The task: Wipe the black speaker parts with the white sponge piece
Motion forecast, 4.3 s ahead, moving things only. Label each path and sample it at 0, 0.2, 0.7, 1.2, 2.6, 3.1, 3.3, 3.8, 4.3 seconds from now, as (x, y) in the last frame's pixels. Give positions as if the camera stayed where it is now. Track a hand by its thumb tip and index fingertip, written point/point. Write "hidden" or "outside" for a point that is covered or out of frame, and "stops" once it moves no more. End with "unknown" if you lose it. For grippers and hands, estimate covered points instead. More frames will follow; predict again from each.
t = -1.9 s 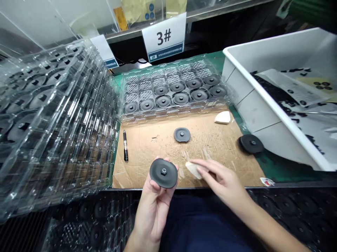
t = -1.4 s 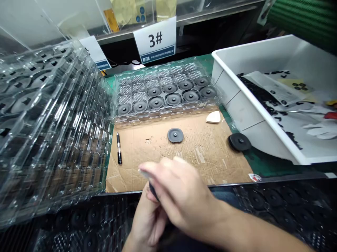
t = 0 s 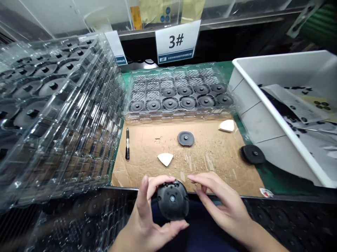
black oval speaker part: (173, 200) (179, 204) (169, 219) (64, 241) hidden hidden hidden hidden hidden
left hand: (179, 218)/(143, 177) (188, 232)/(150, 177) (154, 215)/(157, 228) (53, 246)/(45, 242) (145, 154)/(148, 150) unknown
right hand: (200, 190)/(188, 179) (202, 209)/(189, 198) (178, 197)/(171, 190) (174, 194)/(169, 191) unknown

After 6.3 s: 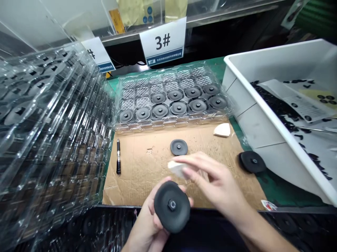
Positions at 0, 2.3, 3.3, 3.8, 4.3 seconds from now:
white sponge wedge: (178, 169) (176, 187) (164, 222) (189, 206) (181, 204)
black oval speaker part: hidden (179, 223) (163, 200) (177, 212) (185, 232)
right hand: (183, 175)/(169, 173) (191, 193)/(174, 188) (170, 217)/(156, 217) (199, 214)/(182, 209) (185, 216)/(170, 219)

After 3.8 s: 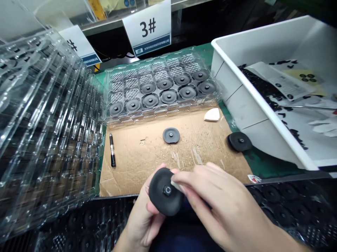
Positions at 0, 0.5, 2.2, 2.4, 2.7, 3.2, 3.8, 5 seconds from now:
white sponge wedge: (177, 185) (172, 183) (152, 172) (171, 175) (171, 169) (147, 205) (178, 165) (142, 190)
black oval speaker part: (166, 191) (173, 207) hidden (148, 179) (154, 178) (156, 187) (159, 204) hidden
left hand: (157, 200)/(161, 169) (161, 203)/(171, 174) unknown
right hand: (184, 188)/(170, 187) (170, 191)/(158, 197) (165, 176)/(150, 180) (175, 169)/(167, 167) (172, 173)/(160, 163) (162, 206)/(143, 203) (182, 165)/(169, 161) (164, 188)/(147, 188)

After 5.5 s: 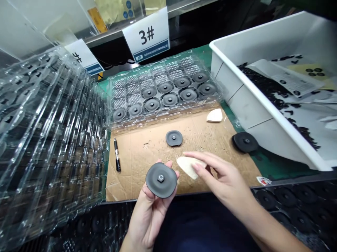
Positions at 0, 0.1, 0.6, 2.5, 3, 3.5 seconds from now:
white sponge wedge: (189, 166) (184, 168) (164, 199) (170, 167) stops
black oval speaker part: (161, 180) (163, 180) (162, 189) (162, 182) (163, 183) (161, 192)
left hand: (146, 184)/(157, 164) (151, 185)/(158, 165) (160, 191)/(158, 168) (169, 189)/(121, 160) (171, 188)/(132, 169) (169, 200)/(134, 165)
right hand: (187, 168)/(178, 160) (186, 170)/(174, 159) (177, 202)/(159, 200) unknown

